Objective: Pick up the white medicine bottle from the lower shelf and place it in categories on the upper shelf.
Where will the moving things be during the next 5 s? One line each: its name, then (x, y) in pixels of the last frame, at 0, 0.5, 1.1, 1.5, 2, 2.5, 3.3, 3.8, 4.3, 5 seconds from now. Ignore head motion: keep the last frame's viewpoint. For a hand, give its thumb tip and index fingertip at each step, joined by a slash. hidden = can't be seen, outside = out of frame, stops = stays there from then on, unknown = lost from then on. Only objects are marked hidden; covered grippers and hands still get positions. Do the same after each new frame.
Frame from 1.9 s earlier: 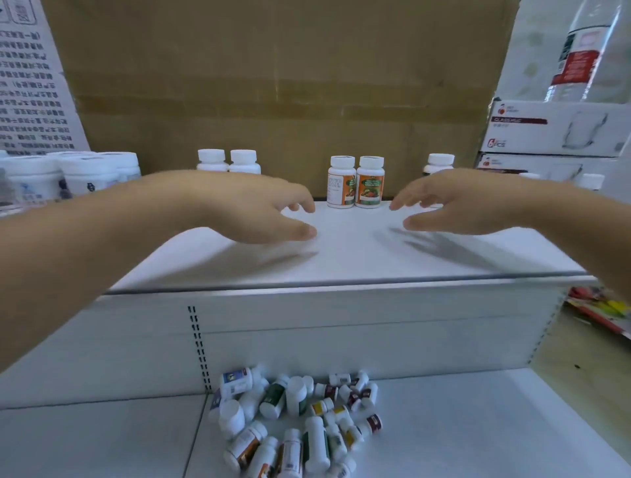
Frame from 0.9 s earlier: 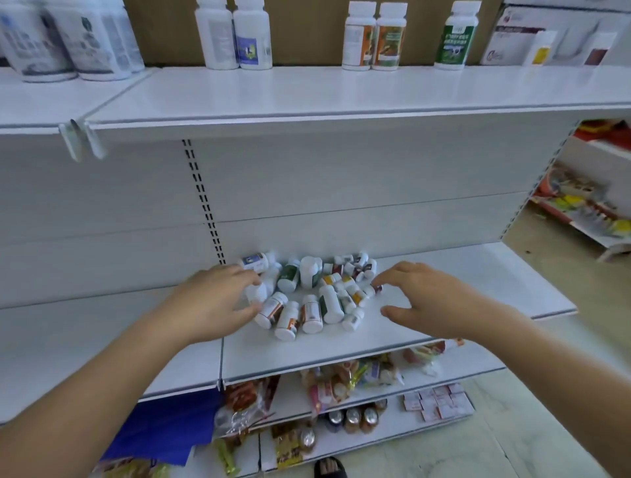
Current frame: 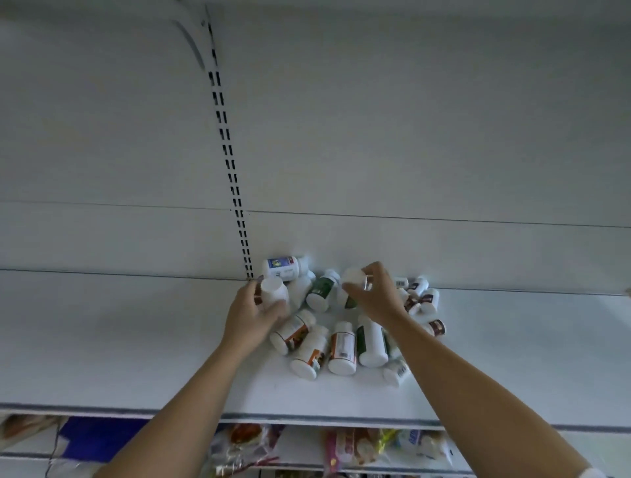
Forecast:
white bottle with blue label: (274, 295) (316, 239) hidden outside outside outside outside outside stops
white bottle with green label: (353, 287) (434, 257) hidden hidden outside outside outside outside outside outside
left hand: (287, 303)/(273, 287) (318, 197)/(339, 218) unknown
right hand: (344, 284)/(360, 274) (414, 186)/(394, 212) unknown

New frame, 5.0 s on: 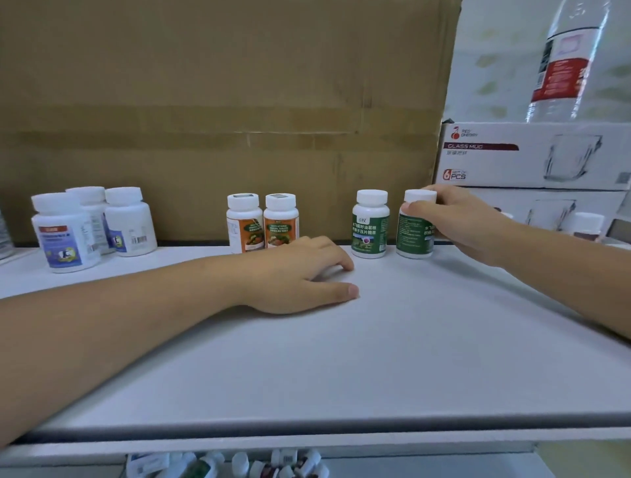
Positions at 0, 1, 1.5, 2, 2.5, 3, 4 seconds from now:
white bottle with blue label: (151, 463) (151, 463) (151, 463) (151, 463) (151, 462) (114, 470) outside
left hand: (357, 287)/(356, 270) (273, 302)/(281, 285) outside outside outside/(141, 458) outside/(93, 474) outside
right hand: (397, 207)/(402, 200) (410, 310)/(391, 285) unknown

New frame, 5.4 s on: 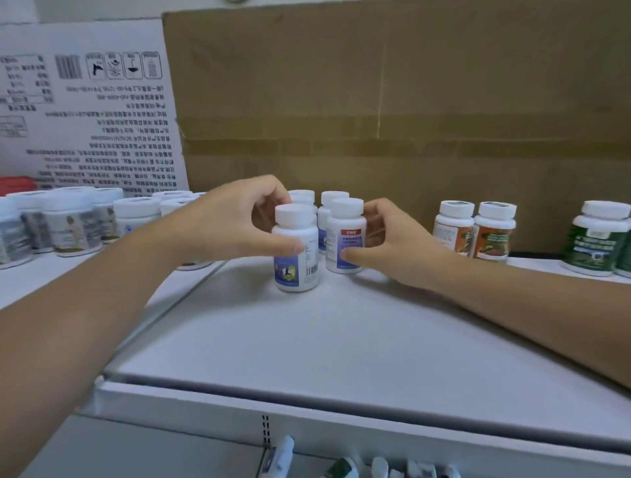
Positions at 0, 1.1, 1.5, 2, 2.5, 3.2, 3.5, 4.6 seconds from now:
white bottle with blue label: (346, 237) (336, 223) stops
white bottle with blue label: (279, 459) (279, 459) (279, 459) (279, 459) (279, 459) (282, 462) (265, 466) (324, 301)
white bottle with orange label: outside outside outside outside outside outside outside (562, 345)
left hand: (303, 249)/(295, 217) (290, 253)/(273, 240) (252, 292)/(243, 282) outside outside (283, 463)/(268, 462) outside/(272, 476) (379, 272)/(378, 234)
right hand: (340, 254)/(350, 217) (342, 271)/(353, 241) (379, 324)/(370, 287) unknown

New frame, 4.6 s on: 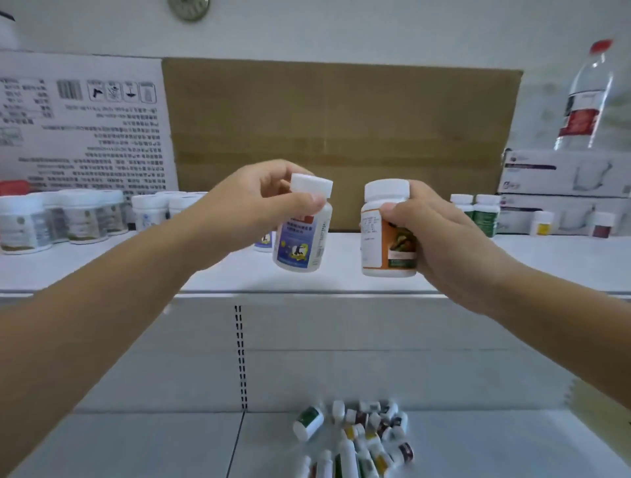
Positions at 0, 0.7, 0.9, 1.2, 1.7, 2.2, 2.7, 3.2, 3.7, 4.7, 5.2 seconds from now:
white bottle with orange label: (388, 229) (363, 229) (363, 230) (362, 231) (401, 213) (413, 223) stops
white bottle with orange label: (305, 468) (305, 468) (305, 468) (305, 468) (305, 468) (305, 468) (305, 468) (305, 468) (305, 468) outside (281, 429)
white bottle with green label: (346, 460) (346, 460) (346, 460) (346, 460) (346, 460) (346, 460) (346, 460) (346, 460) (346, 460) (347, 464) (338, 421)
left hand: (324, 203)/(324, 195) (325, 207)/(319, 194) (319, 207)/(316, 195) (316, 210)/(313, 196) (363, 225)/(356, 213) (394, 252)/(387, 245) (394, 252)/(388, 246) (372, 264)/(367, 252) (313, 376)/(312, 340) outside/(298, 452) (283, 421)/(297, 410)
right hand: (382, 210)/(364, 200) (354, 220)/(356, 207) (358, 224)/(354, 207) (354, 228)/(352, 208) (394, 210)/(392, 194) (414, 230)/(411, 202) (414, 227)/(424, 202) (455, 269)/(438, 249) (473, 399)/(453, 358) (332, 468)/(352, 436) (341, 414)/(328, 412)

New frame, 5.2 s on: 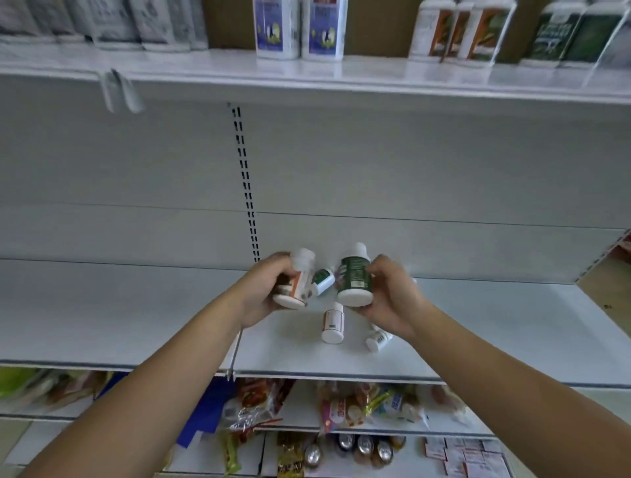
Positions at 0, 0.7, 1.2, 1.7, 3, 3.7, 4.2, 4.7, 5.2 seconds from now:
white bottle with orange label: (294, 279) outside outside (460, 24) (453, 21) stops
white bottle with green label: (355, 276) outside outside (579, 27) (620, 34) (621, 28) stops
left hand: (295, 273)/(310, 265) outside outside outside (618, 75)/(595, 72) (610, 67)/(576, 71) (554, 60)/(502, 65) (344, 269)/(325, 246) (295, 303)/(292, 295)
right hand: (359, 269)/(344, 267) outside outside (594, 7)/(558, 1) outside outside outside (542, 292)/(510, 250) (359, 321)/(358, 304)

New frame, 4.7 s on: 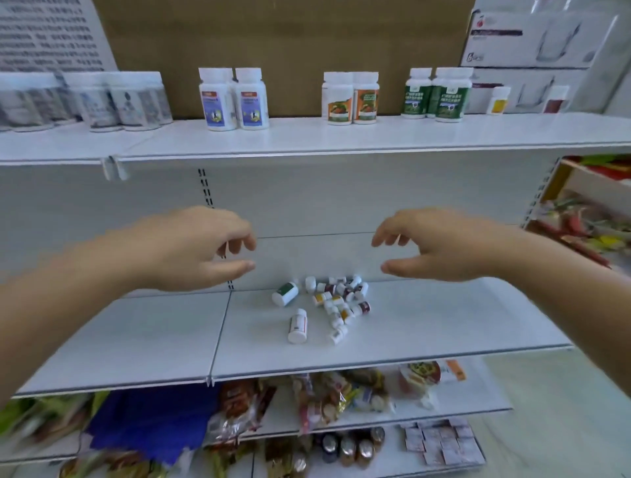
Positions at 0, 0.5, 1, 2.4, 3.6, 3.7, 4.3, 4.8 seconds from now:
white bottle with green label: (286, 293) (286, 293) (287, 292) (345, 77) (346, 101) (363, 93) (426, 96) (423, 99)
white bottle with orange label: (298, 326) (298, 326) (299, 324) (437, 60) (370, 104) stops
left hand: (254, 262)/(252, 253) (258, 311)/(256, 305) (289, 298)/(280, 289) (375, 54)/(365, 53) (351, 96)/(348, 79) (367, 86)/(364, 72) (445, 86)/(431, 70) (442, 84)/(420, 71)
right hand: (378, 265)/(368, 244) (309, 317)/(311, 305) (291, 312)/(299, 305) (436, 35)/(421, 36) (380, 114)/(382, 89) (397, 122)/(390, 106) (485, 125)/(453, 123) (479, 131)/(453, 125)

